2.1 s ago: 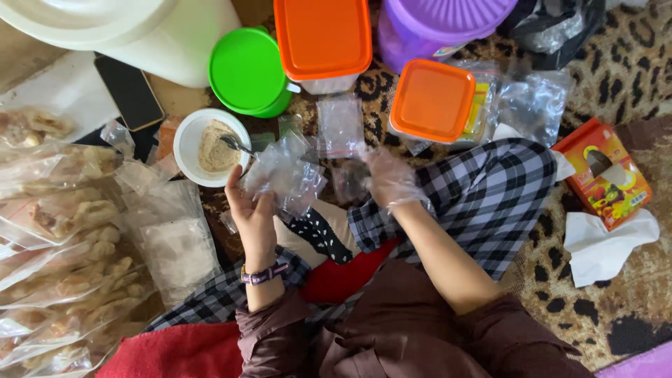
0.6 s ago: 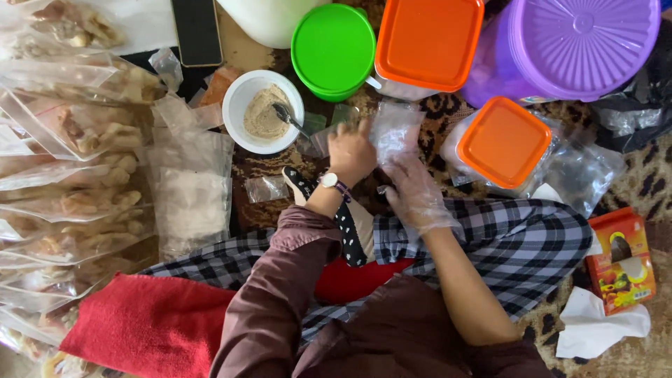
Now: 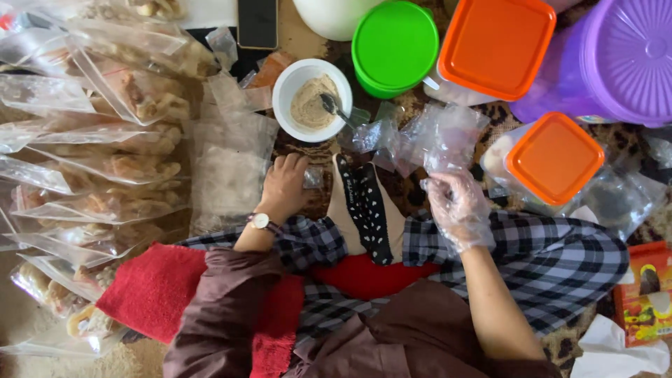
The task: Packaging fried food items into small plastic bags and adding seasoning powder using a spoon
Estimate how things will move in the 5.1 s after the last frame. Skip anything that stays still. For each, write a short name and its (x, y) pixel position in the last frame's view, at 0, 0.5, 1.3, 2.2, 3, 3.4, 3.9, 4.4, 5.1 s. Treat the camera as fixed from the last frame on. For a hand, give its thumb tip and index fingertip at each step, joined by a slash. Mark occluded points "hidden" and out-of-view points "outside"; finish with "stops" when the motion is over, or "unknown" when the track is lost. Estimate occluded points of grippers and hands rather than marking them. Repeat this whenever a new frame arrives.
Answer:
small clear zip bag: (310, 177) (304, 174) (265, 155) (272, 161) (274, 160) (275, 160) (285, 159) (287, 161) (293, 164)
left hand: (306, 192)/(306, 162) (309, 175)/(304, 167) (297, 146)/(291, 146) (326, 161)/(320, 146) (318, 158)/(323, 145) (324, 166)/(330, 147) (330, 171)/(335, 151) (333, 174)/(337, 153) (336, 176)/(344, 152)
right hand: (429, 181)/(430, 172) (418, 184)/(420, 183) (310, 177)/(313, 169) (313, 178)/(318, 173) (319, 180)/(326, 167) (325, 186)/(326, 172) (326, 184)/(329, 174) (327, 184)/(327, 178) (332, 190)/(329, 186)

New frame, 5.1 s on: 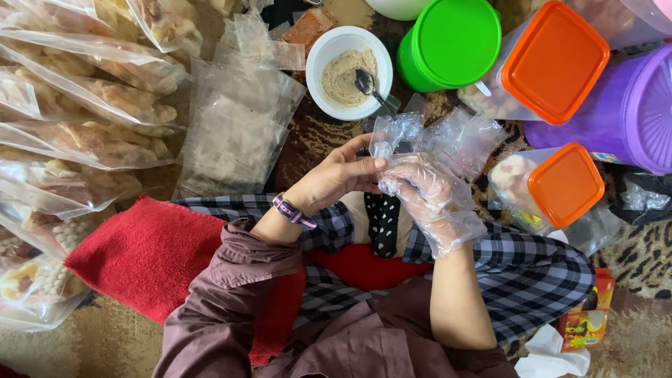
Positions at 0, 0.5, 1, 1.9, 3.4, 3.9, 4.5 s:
small clear zip bag: (383, 144) (385, 146) (386, 146) (385, 146) (405, 142) (381, 123) (378, 122)
left hand: (381, 164)/(386, 140) (383, 163)/(387, 138) (384, 159)/(389, 137) (382, 161)/(387, 136) (393, 167)/(375, 130) (366, 140)/(369, 132) (359, 141)/(359, 144)
right hand: (387, 178)/(386, 174) (386, 172)/(389, 172) (385, 176)/(395, 165) (384, 177)/(386, 170) (401, 154)/(405, 150) (372, 133)/(372, 128) (372, 140)/(377, 127)

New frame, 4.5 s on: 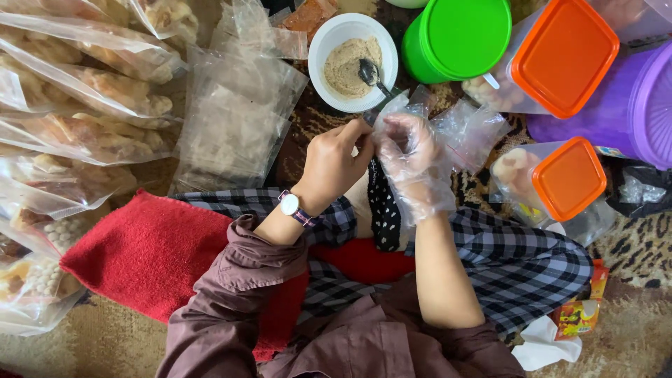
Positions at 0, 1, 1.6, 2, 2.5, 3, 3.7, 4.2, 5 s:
small clear zip bag: (386, 116) (376, 153) (375, 152) (373, 149) (350, 109) (333, 85) (327, 82) stops
metal spoon: (377, 81) (377, 81) (377, 81) (377, 81) (377, 81) (382, 79) (372, 73) (359, 75) (367, 83)
left hand: (367, 135)/(366, 138) (385, 174)/(384, 138) (389, 167)/(384, 136) (384, 163)/(384, 134) (361, 123)/(356, 96) (345, 93)/(334, 69) (340, 88)/(329, 65) (336, 84)/(323, 60) (333, 84)/(320, 60)
right hand: (380, 134)/(386, 120) (387, 142)/(380, 135) (390, 140)/(385, 137) (391, 142)/(390, 141) (416, 118)/(431, 99) (389, 99)/(394, 79) (382, 79)/(382, 69) (379, 95)/(374, 83) (379, 83)/(378, 85)

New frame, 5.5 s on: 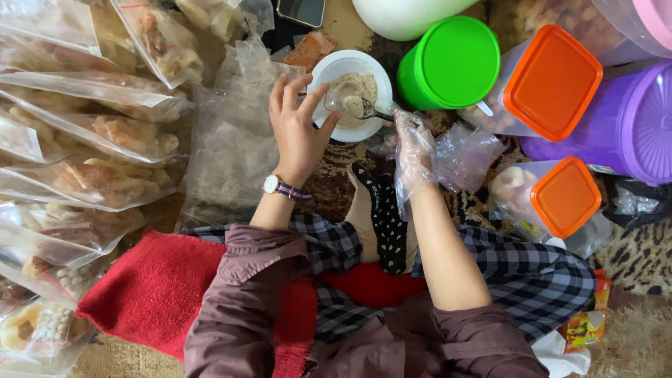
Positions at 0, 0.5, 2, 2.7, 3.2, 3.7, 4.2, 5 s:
small clear zip bag: (334, 103) (331, 88) (350, 94) (357, 96) (345, 94) (337, 87) (327, 70) (330, 69)
metal spoon: (376, 112) (376, 114) (400, 95) (384, 83) (371, 75) (353, 64) (380, 101) (380, 120)
left hand: (336, 112)/(327, 87) (332, 96)/(321, 70) (354, 106)/(348, 70) (361, 108)/(354, 77) (365, 92)/(345, 72) (361, 86)/(339, 54) (340, 80)/(326, 55) (345, 84)/(328, 56)
right hand: (396, 115)/(391, 111) (388, 122)/(387, 114) (435, 94)/(429, 90) (402, 67)/(396, 71) (359, 70)/(357, 68) (380, 61)/(378, 57) (395, 114)/(391, 103) (399, 157)/(412, 151)

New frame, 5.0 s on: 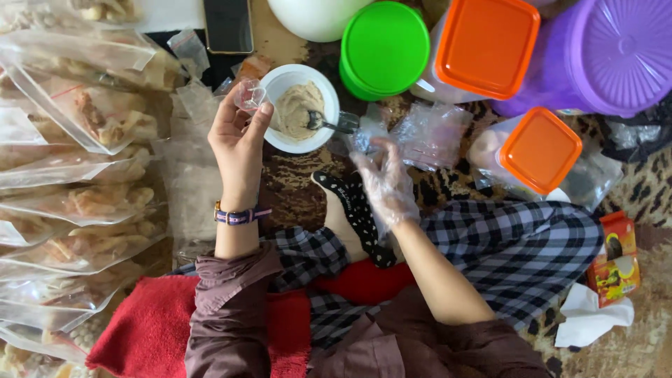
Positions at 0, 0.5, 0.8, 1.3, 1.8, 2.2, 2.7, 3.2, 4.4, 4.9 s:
small clear zip bag: (250, 97) (349, 168) (375, 186) (388, 218) (414, 250) (433, 252) (394, 226) (351, 141) (343, 148) (348, 153)
left hand: (268, 106)/(245, 86) (359, 179)/(340, 152) (371, 200)/(343, 161) (365, 230)/(359, 226) (405, 270)/(395, 262) (411, 263)/(408, 263) (386, 239)/(376, 230) (348, 160)/(337, 145) (338, 163)/(333, 164) (348, 164)/(337, 169)
right hand: (350, 157)/(365, 147) (343, 200)/(359, 177) (383, 202)/(384, 191) (420, 271)/(420, 233) (423, 273)/(421, 259) (448, 282)/(442, 274) (410, 245)/(410, 233) (372, 163)/(369, 147) (352, 165)/(356, 152) (363, 162)/(363, 151)

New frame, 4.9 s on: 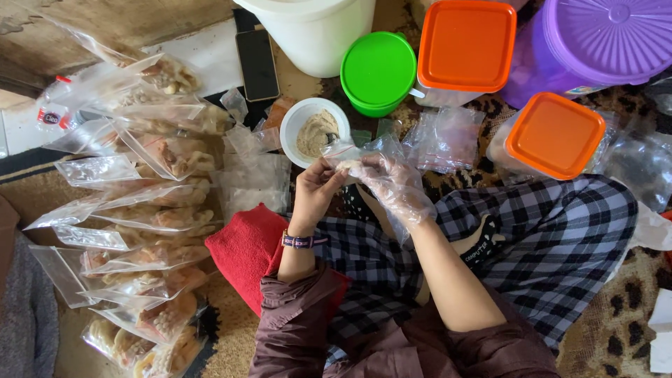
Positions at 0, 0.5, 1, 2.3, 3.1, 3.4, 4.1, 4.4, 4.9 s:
small clear zip bag: (345, 159) (348, 161) (360, 163) (348, 157) (350, 163) (350, 167) (352, 165) (355, 166) (355, 161)
right hand: (355, 163)/(356, 155) (359, 161)/(355, 164) (354, 165)/(355, 160) (364, 167)/(366, 158) (368, 165)/(364, 164) (355, 175)/(358, 168) (364, 171)/(360, 166) (366, 159)/(363, 160) (362, 166)/(365, 160)

